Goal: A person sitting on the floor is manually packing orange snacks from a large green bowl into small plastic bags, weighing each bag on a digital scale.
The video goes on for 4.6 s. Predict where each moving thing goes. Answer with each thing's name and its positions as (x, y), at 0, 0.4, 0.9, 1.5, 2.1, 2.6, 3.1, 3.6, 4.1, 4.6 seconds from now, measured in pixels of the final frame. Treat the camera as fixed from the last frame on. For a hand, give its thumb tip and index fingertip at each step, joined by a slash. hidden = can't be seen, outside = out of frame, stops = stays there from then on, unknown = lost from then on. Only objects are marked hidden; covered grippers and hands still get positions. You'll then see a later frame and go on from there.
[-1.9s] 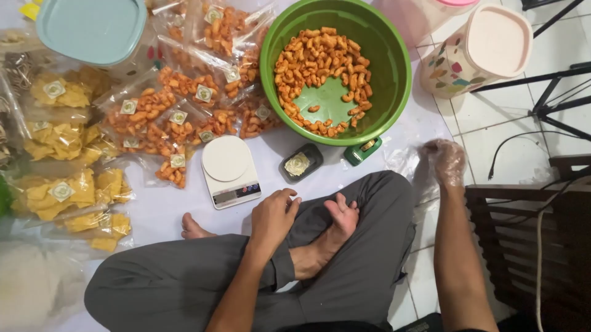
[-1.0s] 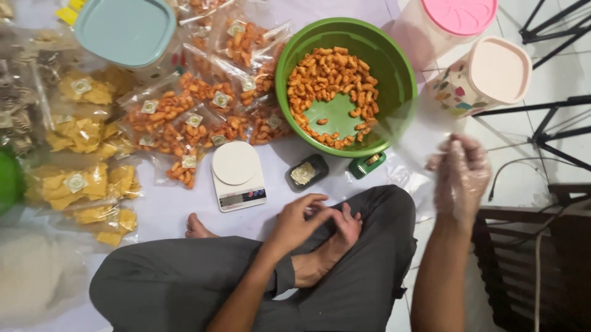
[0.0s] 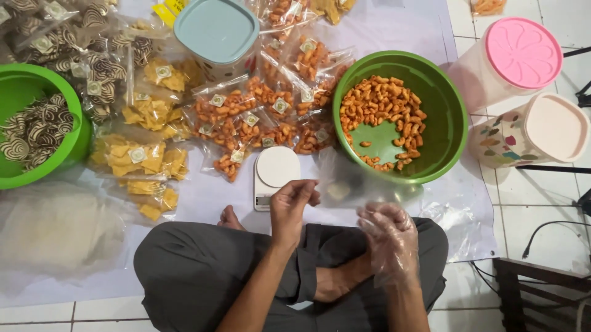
small clear plastic bag: (356, 184) (335, 200) (340, 195) (315, 177) (322, 179) (320, 187) (321, 188) (324, 191) (325, 191) (324, 199)
left hand: (311, 187)/(316, 183) (305, 183)/(305, 174) (314, 187)/(312, 181) (329, 192)/(316, 185) (332, 198)/(324, 189) (316, 201)/(317, 189) (308, 198)/(313, 183) (313, 199)/(314, 193) (310, 204)/(310, 193) (325, 192)/(316, 177)
right hand: (379, 218)/(384, 211) (360, 223)/(363, 229) (352, 193)/(363, 171) (335, 188)/(337, 186) (324, 199)/(327, 198) (339, 194)/(336, 193) (340, 196)/(339, 190) (341, 190)/(342, 190) (351, 188)/(350, 192) (339, 190)/(342, 185)

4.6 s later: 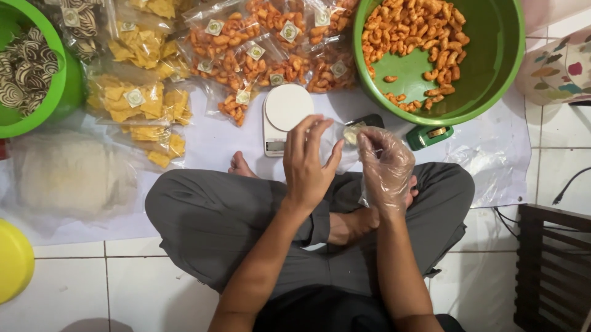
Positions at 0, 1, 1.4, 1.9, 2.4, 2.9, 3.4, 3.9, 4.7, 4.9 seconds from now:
small clear plastic bag: (340, 146) (345, 152) (348, 155) (347, 158) (347, 158) (347, 155) (341, 156) (358, 149) (377, 161) (369, 157)
left hand: (342, 138)/(331, 119) (342, 142)/(342, 141) (339, 137)/(336, 138) (339, 145)/(337, 140) (338, 145)/(337, 141) (341, 140)/(342, 139) (331, 131)/(327, 127) (342, 147)/(339, 155) (347, 158)/(344, 159) (353, 162)/(350, 163)
right hand: (358, 135)/(362, 130) (382, 135)/(384, 139) (439, 128)/(440, 133) (504, 135)/(511, 128) (488, 148)/(494, 134) (512, 129)/(505, 135) (365, 159)/(363, 147) (353, 177)/(387, 135) (412, 156)/(420, 149) (368, 157)/(384, 138)

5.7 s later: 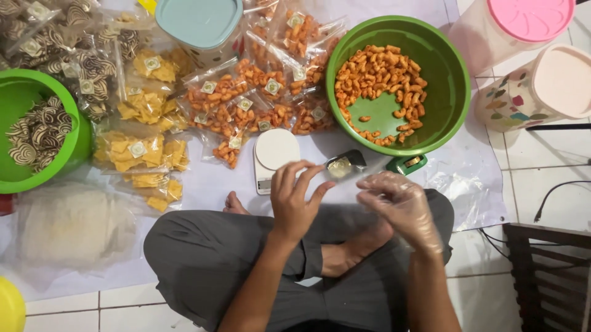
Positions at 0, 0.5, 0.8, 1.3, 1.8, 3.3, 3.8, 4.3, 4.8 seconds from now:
small clear plastic bag: (344, 184) (333, 184) (321, 183) (317, 166) (303, 172) (396, 113) (391, 108) (371, 107) (372, 109)
left hand: (337, 181)/(324, 165) (318, 186)/(320, 176) (316, 192)/(320, 180) (300, 159)/(301, 153) (283, 168)/(285, 159) (384, 89)/(385, 81) (376, 88)/(373, 85) (352, 87)/(349, 86) (353, 90)/(350, 90)
right hand: (355, 200)/(361, 189) (358, 193)/(351, 181) (361, 198)/(351, 187) (382, 131)/(390, 110) (336, 104)/(341, 79) (418, 114)/(403, 85) (442, 82)/(434, 63) (360, 136)/(363, 129) (387, 138)/(390, 124)

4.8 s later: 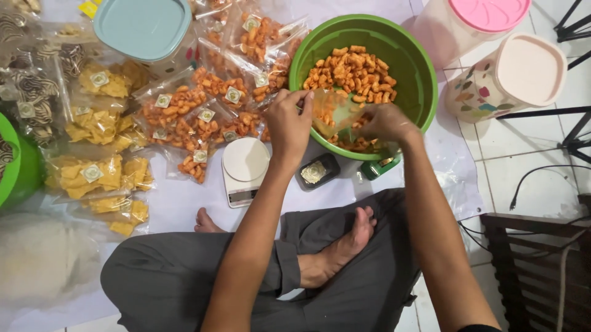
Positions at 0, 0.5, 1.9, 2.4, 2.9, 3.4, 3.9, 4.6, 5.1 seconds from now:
small clear plastic bag: (334, 113) (342, 113) (341, 111) (339, 101) (305, 126) (274, 144) (243, 150) stops
left hand: (312, 95)/(310, 95) (319, 96)/(317, 95) (320, 97)/(320, 97) (293, 99)/(305, 62) (305, 124)/(292, 120) (245, 134)/(238, 133) (213, 129)/(218, 127) (207, 125)/(217, 114) (218, 129)/(218, 125)
right hand: (356, 140)/(358, 125) (376, 102)/(376, 75) (355, 109)/(350, 88) (361, 108)/(362, 106) (364, 137)/(363, 70) (302, 176)/(295, 158) (270, 178)/(272, 161) (286, 170)/(290, 155) (287, 171)/(289, 157)

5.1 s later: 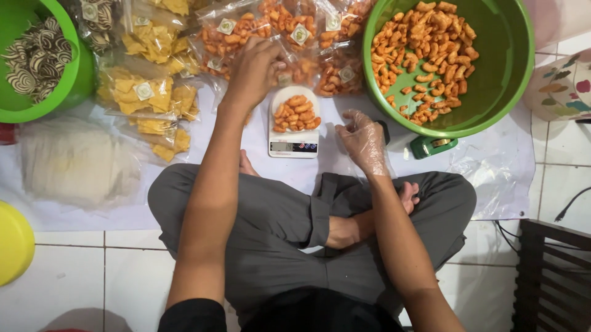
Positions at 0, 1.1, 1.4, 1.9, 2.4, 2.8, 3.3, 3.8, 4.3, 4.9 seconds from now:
small clear plastic bag: (296, 97) (329, 125) (333, 125) (337, 116) (337, 109) (338, 101) stops
left hand: (278, 68)/(280, 63) (339, 110)/(339, 109) (327, 115)/(328, 113) (314, 98)/(308, 94) (338, 104)/(335, 102) (329, 99)/(331, 103) (335, 111)/(331, 105) (334, 107)/(333, 105) (334, 110)/(332, 104) (326, 101)/(332, 104)
right hand: (340, 130)/(345, 116) (334, 155)/(345, 134) (337, 155)/(341, 135) (341, 146)/(351, 126) (340, 155)/(345, 128) (382, 153)/(374, 145) (363, 142)/(368, 139) (364, 142)/(364, 137) (365, 144)/(367, 145) (379, 145)/(378, 139)

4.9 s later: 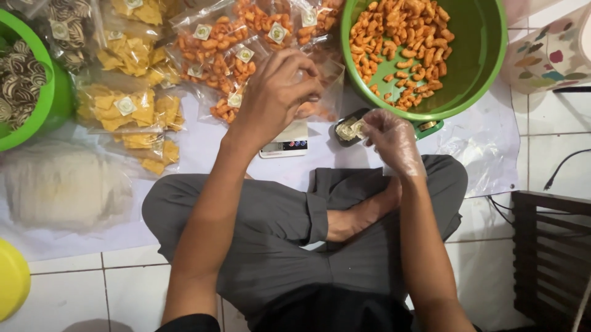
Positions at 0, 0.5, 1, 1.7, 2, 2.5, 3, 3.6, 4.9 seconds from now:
small clear plastic bag: (320, 95) (320, 95) (320, 97) (319, 96) (320, 96) (321, 96) (322, 96) (321, 98) (344, 112)
small square logo label: (357, 128) (353, 131) (355, 128) (353, 127) (352, 125) (350, 127) (350, 128) (347, 129) (404, 117)
left hand: (307, 93)/(312, 95) (312, 100)/(311, 97) (309, 102)/(311, 95) (311, 101)/(309, 97) (304, 98)/(310, 96) (315, 104)/(310, 99) (318, 104)/(309, 98) (320, 107)/(309, 98) (339, 112)/(341, 109)
right hand: (365, 131)/(364, 125) (359, 129)/(354, 126) (361, 128)/(358, 117) (359, 127)/(359, 124) (366, 125)/(362, 118) (355, 133)/(357, 128) (350, 135)/(357, 125) (353, 136)/(356, 133) (409, 120)/(411, 117)

